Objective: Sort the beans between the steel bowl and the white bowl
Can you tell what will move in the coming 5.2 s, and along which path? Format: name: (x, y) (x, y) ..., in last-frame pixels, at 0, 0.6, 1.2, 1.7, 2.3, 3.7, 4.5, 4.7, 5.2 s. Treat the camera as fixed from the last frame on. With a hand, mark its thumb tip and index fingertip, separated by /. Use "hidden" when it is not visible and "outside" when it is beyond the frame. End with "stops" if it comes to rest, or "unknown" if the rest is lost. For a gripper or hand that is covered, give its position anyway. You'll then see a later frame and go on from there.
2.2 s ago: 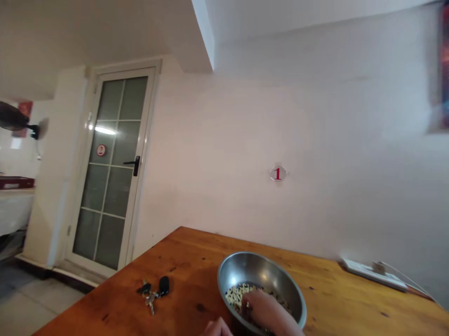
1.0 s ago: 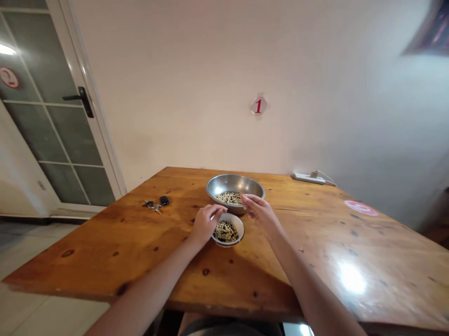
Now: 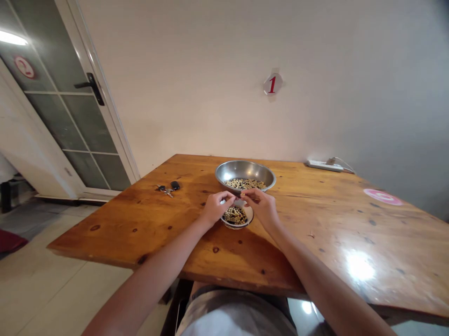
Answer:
right hand: (244, 197)/(242, 195) (241, 198)/(243, 199) (241, 199)/(243, 199) (240, 201)/(240, 200) (241, 199)/(238, 197) (242, 200)/(238, 198) (241, 199)/(236, 198) (240, 200)/(235, 199) (240, 198)/(238, 197)

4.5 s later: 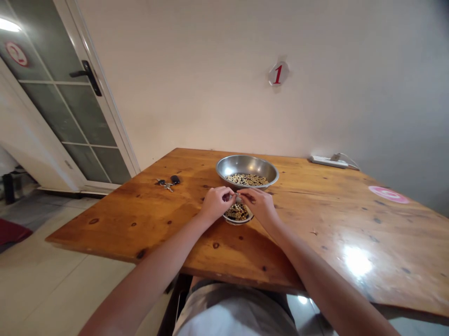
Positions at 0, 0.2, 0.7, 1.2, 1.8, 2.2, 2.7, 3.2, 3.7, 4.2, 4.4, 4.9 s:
right hand: (242, 195)/(237, 194) (241, 196)/(236, 195) (242, 194)/(239, 192) (242, 194)/(238, 193) (243, 193)/(240, 194) (243, 193)/(240, 193) (246, 191)/(243, 186) (244, 192)/(245, 190) (245, 193)/(241, 187) (244, 195)/(243, 191) stops

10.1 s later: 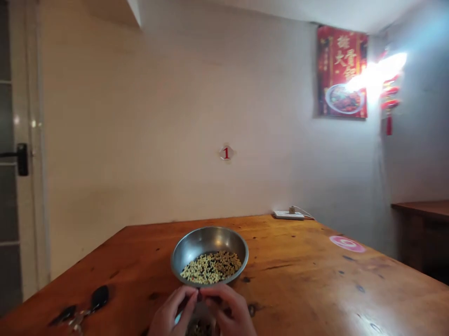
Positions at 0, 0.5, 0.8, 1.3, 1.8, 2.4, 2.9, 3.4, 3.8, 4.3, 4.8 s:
small purple bean: hidden hidden (206, 205) (204, 214) (202, 213) (202, 210) (202, 208) (202, 210) (200, 214) hidden hidden
left hand: (200, 288)/(202, 296) (199, 210)/(201, 201) (202, 219)/(194, 216) (203, 224)/(192, 225) (201, 222)/(191, 224) (203, 223)/(191, 223) (202, 220)/(192, 222) (202, 222)/(193, 221) (201, 218)/(189, 219) (188, 207)/(183, 212) (158, 205)/(158, 216)
right hand: (206, 298)/(200, 291) (211, 204)/(208, 203) (207, 204)/(200, 209) (205, 209)/(196, 224) (205, 208)/(193, 221) (204, 207)/(190, 216) (204, 207)/(191, 214) (204, 208)/(193, 215) (201, 212)/(192, 220) (202, 220)/(202, 222) (187, 329)/outside

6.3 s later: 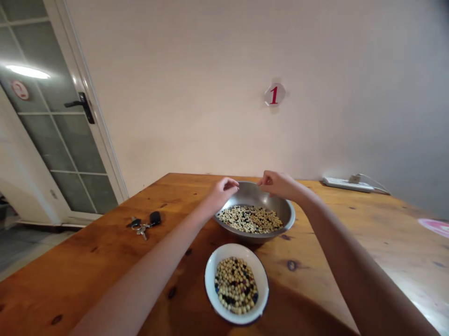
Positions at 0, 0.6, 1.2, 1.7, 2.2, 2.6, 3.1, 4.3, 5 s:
left hand: (238, 189)/(239, 188) (242, 230)/(234, 218) (239, 219)/(237, 208) (240, 220)/(234, 219) (239, 220)/(232, 222) (248, 237)/(237, 229) (244, 230)/(238, 236) (239, 207)/(240, 213) (239, 208)/(238, 218)
right hand: (262, 189)/(264, 189) (252, 211)/(250, 212) (258, 203)/(253, 202) (250, 210)/(249, 208) (253, 220)/(251, 216) (248, 212)/(248, 210) (249, 195)/(251, 194) (251, 188)/(257, 188) (246, 193)/(251, 193)

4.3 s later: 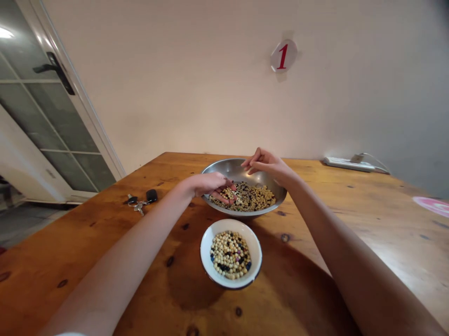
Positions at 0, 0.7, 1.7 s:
right hand: (250, 164)/(255, 164) (244, 170)/(249, 170) (244, 172)/(248, 173)

